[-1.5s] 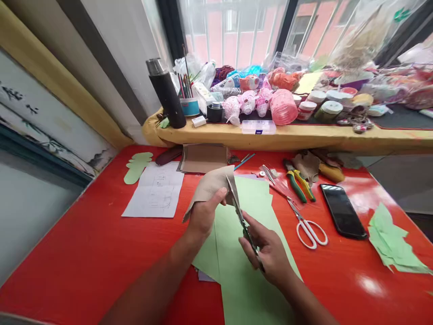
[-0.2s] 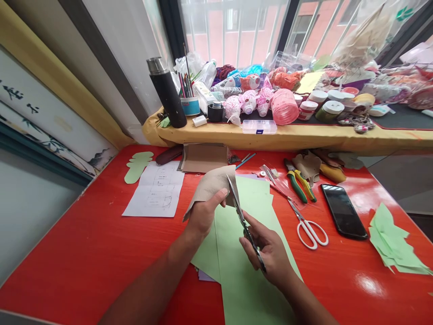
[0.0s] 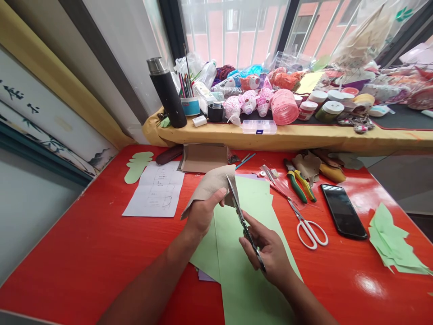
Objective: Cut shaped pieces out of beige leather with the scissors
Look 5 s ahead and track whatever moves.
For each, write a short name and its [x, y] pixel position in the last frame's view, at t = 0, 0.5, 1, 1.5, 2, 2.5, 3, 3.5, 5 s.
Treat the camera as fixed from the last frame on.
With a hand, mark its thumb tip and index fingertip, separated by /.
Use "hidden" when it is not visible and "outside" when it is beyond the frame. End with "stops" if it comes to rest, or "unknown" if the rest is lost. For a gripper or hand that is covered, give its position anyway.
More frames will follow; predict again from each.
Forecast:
left hand: [225, 188]/[218, 204] [228, 189]/[224, 207] [230, 191]/[230, 208] [228, 189]/[221, 207] [226, 183]/[228, 188] [228, 182]/[231, 178] [227, 182]/[228, 184] stops

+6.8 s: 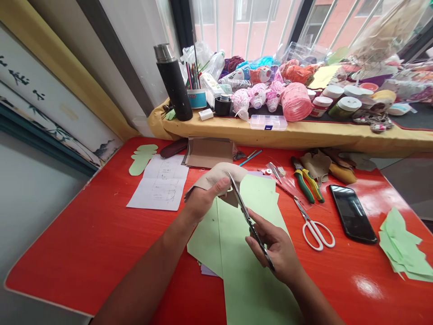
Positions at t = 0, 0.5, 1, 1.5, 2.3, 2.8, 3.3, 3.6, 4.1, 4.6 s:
left hand: [230, 177]/[231, 183] [220, 168]/[227, 176] [235, 178]/[238, 179] [234, 181]/[236, 187] [234, 182]/[235, 188] [230, 183]/[227, 195] [232, 183]/[229, 194] [232, 184]/[230, 194] [232, 185]/[231, 194] [231, 185]/[228, 195]

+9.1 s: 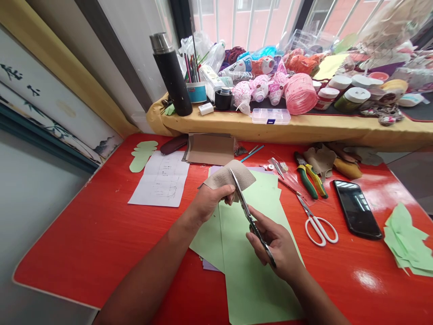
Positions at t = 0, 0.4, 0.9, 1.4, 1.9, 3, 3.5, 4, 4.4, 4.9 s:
left hand: [235, 186]/[232, 192] [235, 186]/[230, 193] [235, 188]/[231, 194] [231, 189]/[225, 196] [232, 180]/[229, 182] [237, 180]/[231, 185] [236, 180]/[233, 186] [237, 180]/[232, 189] [234, 180]/[230, 189] [234, 181]/[228, 191]

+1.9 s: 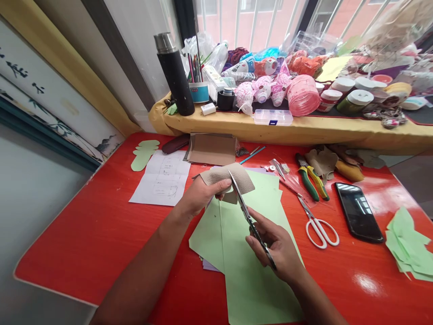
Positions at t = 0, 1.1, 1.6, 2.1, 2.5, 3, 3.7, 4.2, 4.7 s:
left hand: [234, 180]/[231, 183] [238, 180]/[233, 186] [238, 180]/[234, 186] [238, 180]/[233, 190] [235, 180]/[231, 190] [235, 182]/[230, 191] [235, 182]/[229, 190] [236, 183]/[227, 193] [236, 184]/[232, 188]

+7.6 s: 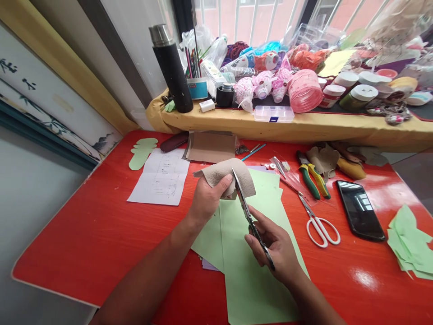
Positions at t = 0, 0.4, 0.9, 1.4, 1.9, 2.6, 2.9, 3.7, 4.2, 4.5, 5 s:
left hand: [234, 173]/[230, 179] [236, 175]/[232, 181] [235, 175]/[231, 181] [236, 177]/[232, 188] [237, 177]/[232, 186] [237, 178]/[232, 190] [238, 178]/[232, 190] [236, 173]/[235, 180] [236, 175]/[237, 182] stops

